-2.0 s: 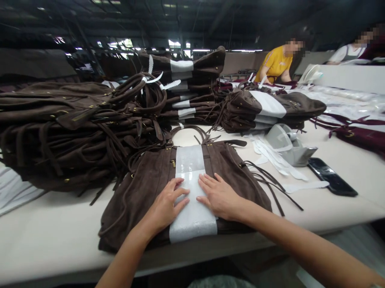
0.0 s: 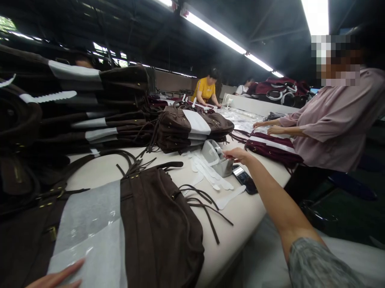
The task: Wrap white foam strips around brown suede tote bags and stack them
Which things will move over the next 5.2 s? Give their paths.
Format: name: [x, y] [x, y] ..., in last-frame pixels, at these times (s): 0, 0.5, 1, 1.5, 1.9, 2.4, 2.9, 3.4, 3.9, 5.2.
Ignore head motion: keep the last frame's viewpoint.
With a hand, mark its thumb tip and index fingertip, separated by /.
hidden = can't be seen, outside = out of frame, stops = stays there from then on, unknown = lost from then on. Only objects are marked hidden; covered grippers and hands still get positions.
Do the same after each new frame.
piece of clear tape: [221, 154] [228, 155] [230, 176] [73, 257] [70, 253] [75, 253] [91, 238] [89, 242] [80, 253] hidden
right hand: [221, 153]/[224, 157] [230, 154]/[234, 159] [232, 173]/[234, 176] [76, 255]/[99, 244] [68, 249]/[89, 239] [77, 248]/[91, 245] [99, 235]/[105, 214] [101, 233]/[113, 223] [95, 264]/[92, 248] [186, 217]/[193, 221]

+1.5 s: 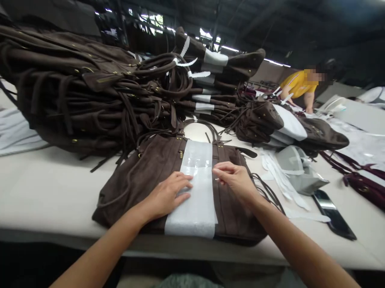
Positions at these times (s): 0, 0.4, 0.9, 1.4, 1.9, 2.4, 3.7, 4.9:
piece of clear tape: [208, 170] [194, 167] [192, 169] [195, 167] [194, 169] [194, 171] hidden hidden
left hand: [188, 195]/[192, 191] [187, 196]/[191, 191] [186, 196]/[190, 191] [186, 196]/[190, 190] [186, 195]/[192, 190] [186, 197]/[192, 191] [132, 180]/[127, 169] [137, 180]/[137, 179]
right hand: [214, 169]/[215, 172] [197, 164]/[200, 167] [195, 167]/[198, 170] [200, 168]/[204, 159] [200, 168]/[208, 167] [199, 181]/[199, 172] [268, 195]/[268, 202] [245, 184]/[247, 181]

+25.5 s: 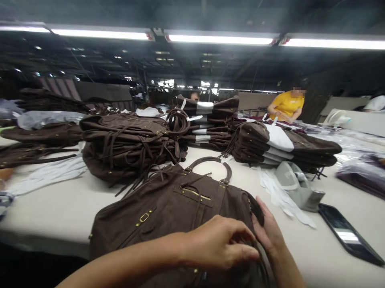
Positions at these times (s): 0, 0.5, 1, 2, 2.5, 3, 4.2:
brown suede tote bag with gold buckles: [177, 220] [176, 228] [174, 237] [191, 205] [196, 206] [193, 204] [192, 210]
right hand: [251, 200]/[247, 199] [284, 256]/[269, 241] [243, 233]/[234, 217] [246, 193]/[247, 187] [269, 209]/[265, 199] [255, 233]/[254, 228] [234, 267]/[248, 266]

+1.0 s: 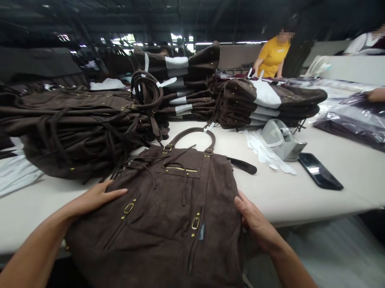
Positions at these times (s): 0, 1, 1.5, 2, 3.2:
brown suede tote bag with gold buckles: [165, 216] [181, 180] [184, 181] [180, 180] [180, 187]
right hand: [234, 196]/[224, 183] [234, 157]/[235, 151] [257, 168]/[253, 159] [245, 192]/[243, 187] [228, 225]/[240, 221]

